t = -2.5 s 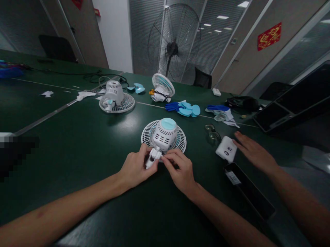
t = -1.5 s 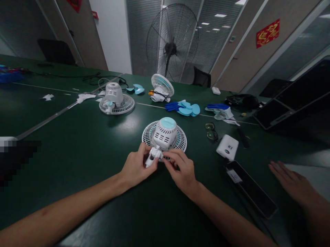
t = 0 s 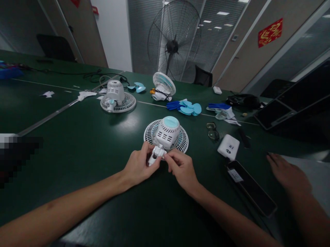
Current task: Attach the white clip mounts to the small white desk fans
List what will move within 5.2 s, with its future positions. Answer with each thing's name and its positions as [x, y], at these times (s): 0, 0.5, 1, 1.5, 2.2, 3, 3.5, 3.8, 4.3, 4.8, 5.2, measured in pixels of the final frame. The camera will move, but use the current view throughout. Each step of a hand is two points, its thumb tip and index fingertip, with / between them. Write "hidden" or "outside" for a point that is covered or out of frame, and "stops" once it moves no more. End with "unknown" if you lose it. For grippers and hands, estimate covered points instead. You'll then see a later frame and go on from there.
right hand: [166, 156]/[164, 160] [168, 159]/[164, 156] [169, 161]/[164, 155] [171, 163]/[162, 159] [166, 154]/[165, 156] [166, 156]/[166, 155] [171, 162]/[163, 158] [166, 154]/[165, 154] [168, 158]/[164, 156] [169, 161]/[163, 158] [166, 155]/[165, 151]

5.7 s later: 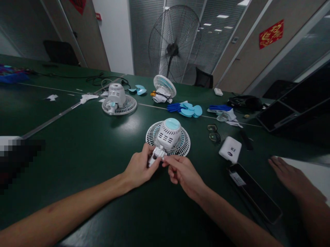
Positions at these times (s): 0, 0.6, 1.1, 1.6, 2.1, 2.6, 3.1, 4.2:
right hand: [165, 155]/[162, 162] [166, 158]/[165, 154] [167, 155]/[164, 158] [166, 158]/[164, 156] [164, 161]/[164, 157] [164, 162]/[166, 161] [167, 160]/[166, 159] [167, 160]/[166, 159]

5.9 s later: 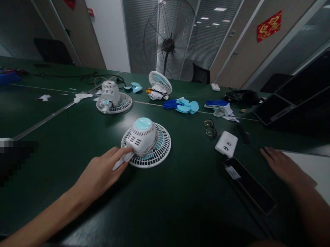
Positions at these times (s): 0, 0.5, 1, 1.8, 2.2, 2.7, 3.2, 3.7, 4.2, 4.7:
small white desk fan with blue cap: [146, 142] [106, 127] [64, 110] stops
white clip mount: [124, 159] hidden hidden [49, 123] stops
small white desk fan without cap: [113, 99] [113, 99] [113, 99] [113, 99] [118, 103] [150, 116] [170, 131] [174, 133] stops
white clip mount: [105, 107] [105, 107] [105, 107] [117, 115] [123, 118] [142, 140] [167, 156] [159, 163] hidden hidden
light blue knob screw: [107, 103] [107, 103] [107, 103] [107, 103] [107, 103] [107, 103] [107, 103] [147, 181] hidden hidden

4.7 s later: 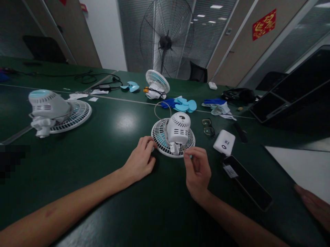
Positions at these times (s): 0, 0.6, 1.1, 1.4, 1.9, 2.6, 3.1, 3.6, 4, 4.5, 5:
white clip mount: hidden [157, 151] [163, 153] [164, 149] [168, 150] [169, 152] [169, 153] stops
light blue knob screw: hidden [181, 157] [175, 158] [178, 153] [180, 148] [175, 150] [175, 150] stops
left hand: [151, 157]/[159, 150] [158, 156]/[159, 145] [165, 160]/[163, 147] [165, 157]/[164, 146] [166, 158]/[165, 147] [167, 161]/[166, 148] [170, 163]/[166, 149] [171, 164]/[166, 151] stops
right hand: [187, 157]/[186, 154] [179, 158]/[177, 157] [175, 159]/[175, 155] [179, 157]/[179, 151] [182, 155]/[181, 150] [179, 154]/[174, 145] [178, 155]/[174, 144] [177, 156]/[173, 145] stops

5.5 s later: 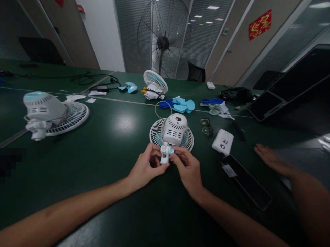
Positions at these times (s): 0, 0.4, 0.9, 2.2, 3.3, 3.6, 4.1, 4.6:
left hand: [169, 165]/[162, 154] [169, 165]/[163, 154] [167, 167]/[165, 154] [164, 159]/[163, 153] [164, 156]/[166, 146] [163, 155]/[169, 148] stops
right hand: [172, 155]/[171, 149] [172, 155]/[172, 151] [172, 155]/[173, 155] [171, 159]/[168, 152] [170, 157]/[170, 149] [170, 156]/[168, 151] [169, 156]/[167, 152] [168, 154]/[168, 157]

